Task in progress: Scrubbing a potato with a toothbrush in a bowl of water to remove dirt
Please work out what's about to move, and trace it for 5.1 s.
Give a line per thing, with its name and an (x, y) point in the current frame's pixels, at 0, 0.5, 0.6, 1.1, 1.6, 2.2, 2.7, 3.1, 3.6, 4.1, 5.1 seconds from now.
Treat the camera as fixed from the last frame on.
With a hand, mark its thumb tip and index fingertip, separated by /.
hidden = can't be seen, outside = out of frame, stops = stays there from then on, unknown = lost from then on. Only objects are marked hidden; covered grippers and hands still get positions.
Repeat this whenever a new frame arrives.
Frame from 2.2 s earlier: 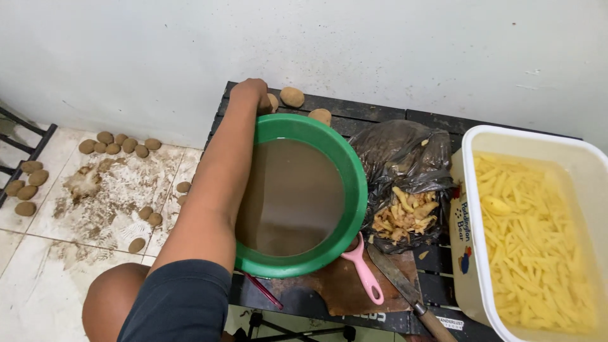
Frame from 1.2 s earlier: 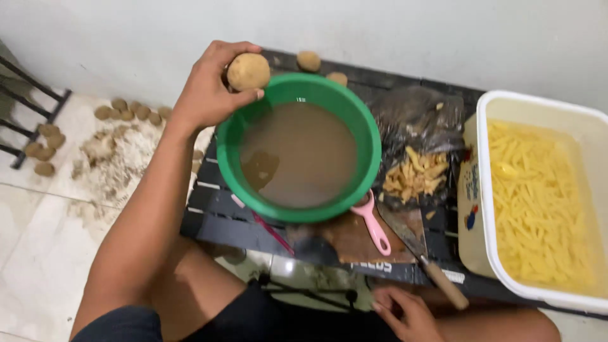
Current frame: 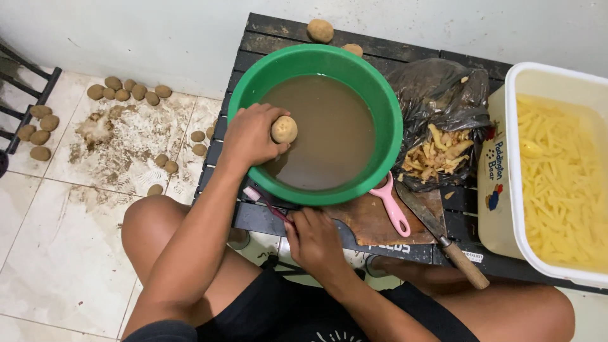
pink toothbrush: (275, 211) (360, 228) (379, 198) (353, 87) (362, 87) (363, 87) (364, 87) (362, 88) (362, 88) (362, 88) hidden
left hand: (285, 148)/(287, 117) (283, 145)/(285, 117) (284, 147)/(285, 119) (288, 155)/(284, 126) (289, 152)/(281, 128) (290, 152)/(283, 124) (284, 149)/(281, 123) (288, 151)/(279, 126) (288, 150)/(279, 128) (285, 152)/(281, 124) (291, 152)/(288, 124)
right hand: (287, 224)/(289, 220) (384, 241)/(379, 236) (398, 218)/(395, 211) (367, 103)/(371, 100) (375, 104)/(376, 104) (377, 102)/(377, 103) (378, 102)/(378, 102) (376, 102)/(377, 103) (375, 103)/(377, 103) (376, 102)/(377, 103) (585, 323)/outside

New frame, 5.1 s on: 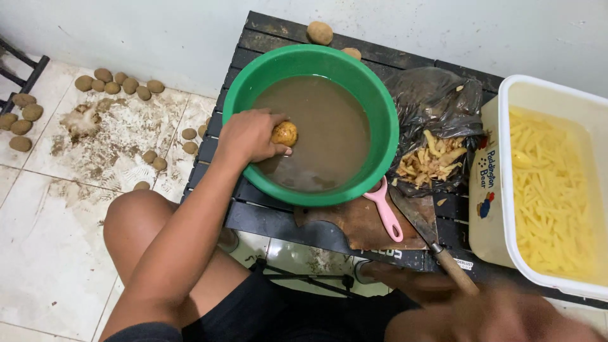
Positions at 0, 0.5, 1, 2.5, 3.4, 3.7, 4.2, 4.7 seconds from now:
pink toothbrush: hidden hidden hidden (336, 120) (324, 128) (324, 123) (322, 129) (321, 131)

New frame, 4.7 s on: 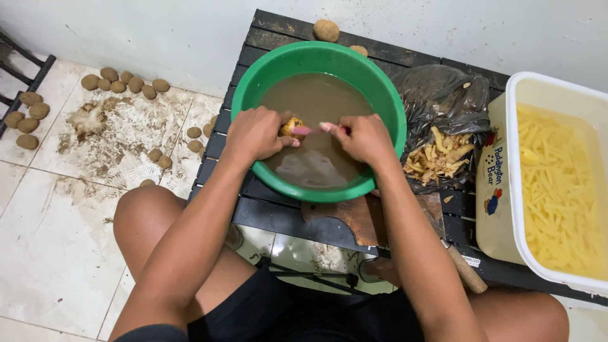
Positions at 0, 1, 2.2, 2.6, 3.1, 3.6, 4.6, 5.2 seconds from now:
left hand: (296, 143)/(293, 122) (293, 141)/(290, 123) (298, 149)/(279, 127) (297, 149)/(278, 127) (298, 149)/(278, 127) (299, 149)/(279, 126) (298, 146)/(280, 123) (289, 144)/(283, 123)

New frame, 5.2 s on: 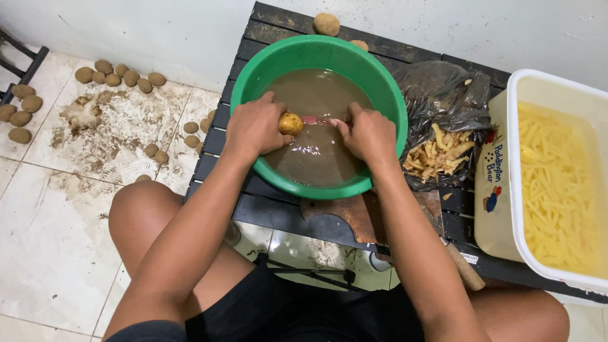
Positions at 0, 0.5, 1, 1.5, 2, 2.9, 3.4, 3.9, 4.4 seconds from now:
right hand: (337, 124)/(351, 122) (329, 119)/(341, 127) (328, 117)/(346, 128) (330, 114)/(350, 128) (332, 109)/(354, 123) (325, 118)/(350, 125) (326, 115)/(351, 125) (322, 117)/(349, 125) (331, 121)/(356, 123)

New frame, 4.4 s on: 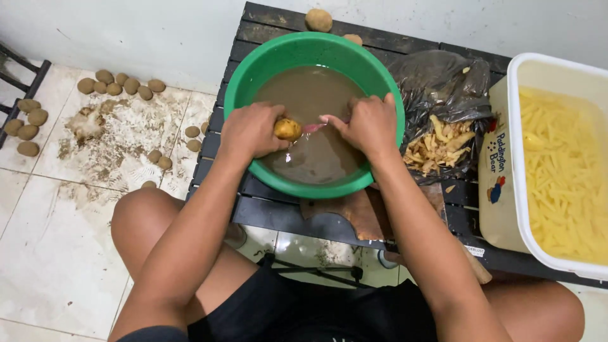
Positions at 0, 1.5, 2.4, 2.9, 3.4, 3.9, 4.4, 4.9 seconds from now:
pink toothbrush: (331, 123) (326, 116) (328, 110) (326, 118) (331, 111) (328, 112) (333, 107) (335, 115)

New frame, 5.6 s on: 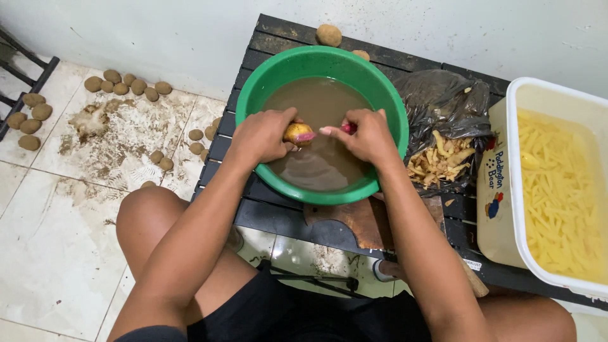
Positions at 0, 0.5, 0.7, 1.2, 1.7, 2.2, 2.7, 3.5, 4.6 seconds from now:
pink toothbrush: (330, 132) (337, 124) (334, 131) (341, 132) (338, 122) (332, 128) (334, 129) (334, 120) (336, 120)

